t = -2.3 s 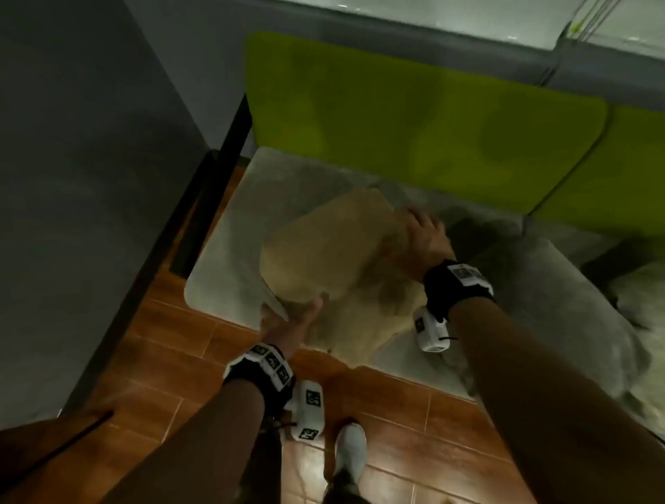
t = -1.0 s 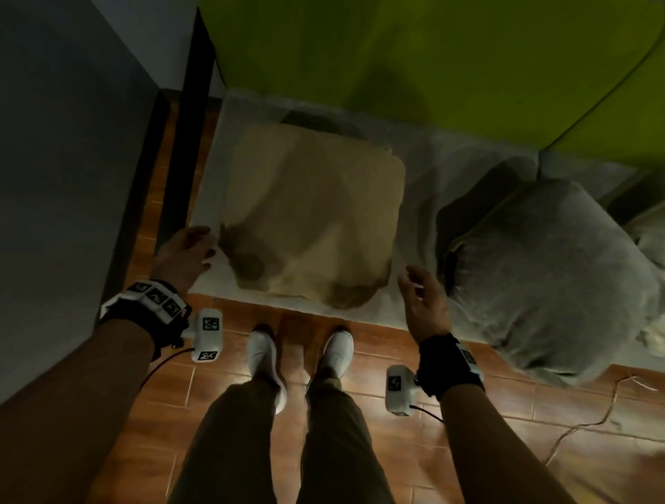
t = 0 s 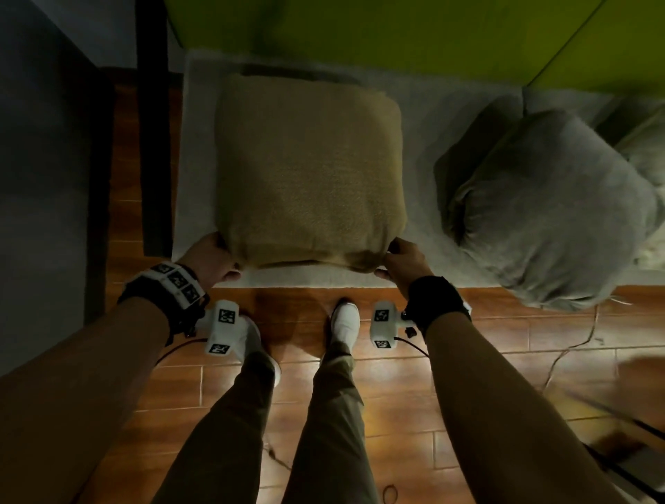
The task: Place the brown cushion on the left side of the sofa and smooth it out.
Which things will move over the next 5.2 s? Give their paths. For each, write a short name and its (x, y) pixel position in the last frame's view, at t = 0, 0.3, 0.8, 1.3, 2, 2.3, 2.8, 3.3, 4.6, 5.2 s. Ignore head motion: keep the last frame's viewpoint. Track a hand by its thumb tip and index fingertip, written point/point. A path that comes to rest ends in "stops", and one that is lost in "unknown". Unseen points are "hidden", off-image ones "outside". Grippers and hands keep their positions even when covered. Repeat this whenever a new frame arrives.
brown square cushion: (310, 173) (313, 172) (316, 181) (313, 187) (319, 185) (314, 191) (310, 178) (312, 191) (304, 194) (294, 195)
left hand: (240, 256)/(243, 247) (242, 249)/(247, 244) (259, 262)/(255, 251) (217, 276)/(214, 269) (327, 223)/(309, 163) (341, 234)/(329, 187) (348, 232)/(335, 183) (300, 258)/(295, 224) (208, 287)/(192, 277) (203, 274)/(178, 249)
right hand: (373, 255)/(372, 241) (386, 254)/(383, 240) (394, 261)/(391, 260) (413, 266)/(419, 259) (370, 228)/(385, 189) (340, 236)/(359, 205) (375, 276)/(398, 249) (327, 266)/(342, 209) (250, 270)/(242, 225) (298, 257)/(327, 195)

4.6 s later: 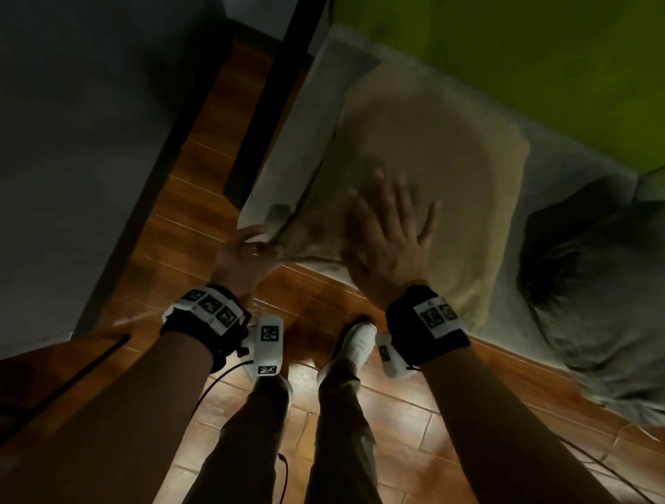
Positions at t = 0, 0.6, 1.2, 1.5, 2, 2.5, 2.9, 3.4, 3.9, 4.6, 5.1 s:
brown square cushion: (416, 189) (408, 187) (418, 186) (437, 195) (413, 203) (427, 198) (416, 197) (414, 205) (470, 198) (426, 182) (411, 195)
left hand: (280, 245)/(270, 229) (292, 228)/(277, 194) (351, 286)/(368, 225) (392, 271)/(373, 228) (393, 269)/(394, 215) (472, 298)/(496, 248) (473, 292)/(496, 250) (460, 290)/(469, 253) (468, 159)/(447, 112) (368, 64)/(368, 66) (362, 102)/(364, 107)
right hand: (341, 242)/(354, 192) (391, 248)/(451, 196) (406, 302)/(446, 244) (451, 297)/(476, 251) (405, 284)/(438, 245) (485, 310)/(480, 301) (477, 326)/(477, 329) (472, 315)/(480, 307) (513, 195)/(528, 152) (549, 123)/(523, 154) (514, 145)/(500, 151)

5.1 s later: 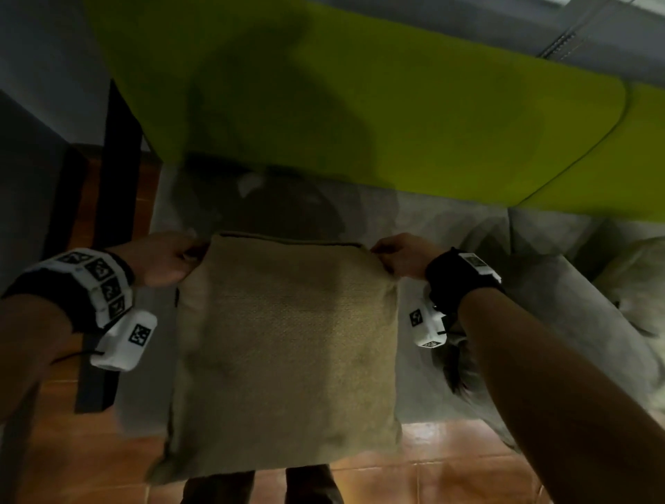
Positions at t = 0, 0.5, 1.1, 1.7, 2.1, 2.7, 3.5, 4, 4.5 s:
brown square cushion: (288, 348) (285, 347) (291, 356) (293, 355) (293, 350) (294, 347) (292, 330) (295, 329) (286, 323)
left hand: (201, 272)/(210, 266) (180, 276)/(190, 259) (190, 296)/(195, 303) (185, 251)/(190, 266) (161, 239)/(163, 241) (136, 228)/(147, 217) (276, 328)/(270, 263) (272, 337)/(280, 291) (262, 323)/(268, 281)
right hand: (376, 255)/(368, 258) (388, 249)/(387, 246) (396, 234)/(407, 231) (398, 246)/(393, 241) (410, 235)/(412, 226) (412, 250)/(410, 228) (347, 294)/(353, 251) (329, 330)/(316, 280) (318, 308)/(308, 270)

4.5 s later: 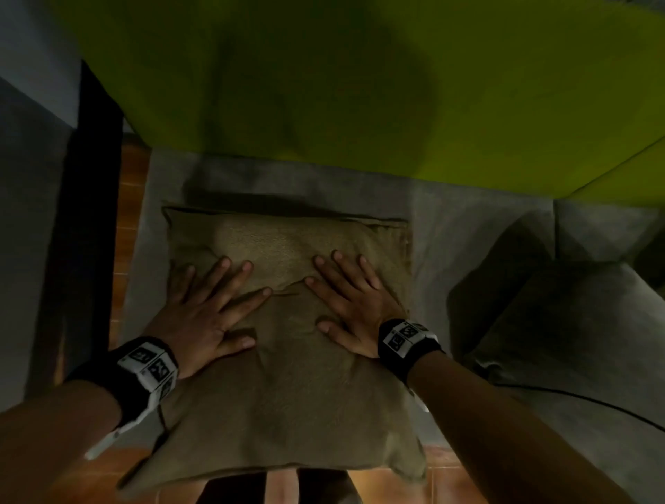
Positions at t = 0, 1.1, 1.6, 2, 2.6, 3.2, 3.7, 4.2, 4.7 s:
brown square cushion: (283, 338) (286, 336) (279, 375) (278, 371) (286, 354) (284, 363) (283, 357) (294, 379) (284, 346)
left hand: (254, 337)/(264, 287) (268, 355)/(258, 310) (254, 469)/(232, 390) (243, 477)/(211, 394) (252, 487)/(229, 410) (152, 497)/(150, 458) (131, 485)/(134, 473) (251, 321)/(264, 262) (242, 294)/(231, 230)
right hand: (320, 321)/(311, 275) (284, 345)/(299, 295) (329, 475)/(345, 402) (363, 469)/(378, 421) (332, 472)/(349, 405) (415, 495)/(425, 451) (424, 471)/(420, 470) (374, 305)/(359, 251) (363, 285)/(361, 241)

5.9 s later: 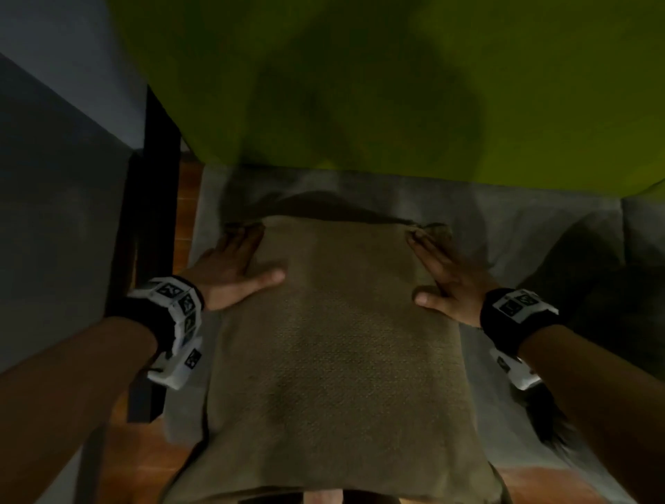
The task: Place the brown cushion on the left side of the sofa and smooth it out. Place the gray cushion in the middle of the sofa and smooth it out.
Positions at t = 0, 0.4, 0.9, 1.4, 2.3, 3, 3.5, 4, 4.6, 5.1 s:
brown square cushion: (338, 348) (333, 365) (335, 353) (341, 360) (299, 148) (285, 150) (273, 173) stops
gray velvet cushion: (618, 379) (618, 379) (618, 379) (618, 379) (618, 379) (618, 379) (618, 379) (654, 398) (656, 385) (600, 341)
left hand: (282, 267)/(259, 227) (224, 199)/(231, 214) (210, 205)/(208, 205) (252, 340)/(239, 314) (127, 148)/(131, 99) (170, 147)/(135, 109) (396, 299)/(391, 247) outside outside/(615, 355) (617, 370)/(516, 310)
right hand: (414, 295)/(412, 240) (475, 225)/(480, 201) (465, 225)/(466, 233) (444, 354)/(463, 325) (358, 199)/(419, 110) (318, 191)/(390, 144) (609, 405)/(608, 374) outside outside outside

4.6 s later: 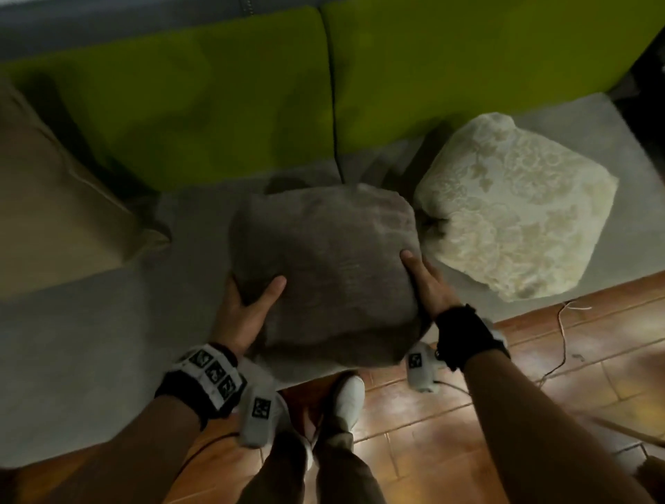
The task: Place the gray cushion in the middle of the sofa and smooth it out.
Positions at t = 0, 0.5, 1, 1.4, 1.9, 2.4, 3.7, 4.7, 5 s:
gray velvet cushion: (327, 275) (282, 257) (284, 256) (286, 253) (286, 252) (284, 260) (286, 262) stops
left hand: (281, 277)/(244, 261) (221, 267)/(199, 255) (230, 355)/(230, 349) (240, 349)/(245, 336) (253, 360)/(256, 352) (222, 393)/(217, 391) (218, 372)/(214, 369) (223, 374)/(218, 372) (218, 391)/(214, 389)
right hand: (402, 241)/(404, 244) (338, 225)/(354, 221) (393, 304)/(390, 300) (370, 306)/(362, 300) (370, 309)/(367, 301) (417, 334)/(419, 329) (412, 309)/(411, 309) (422, 314)/(426, 323) (414, 323)/(421, 315)

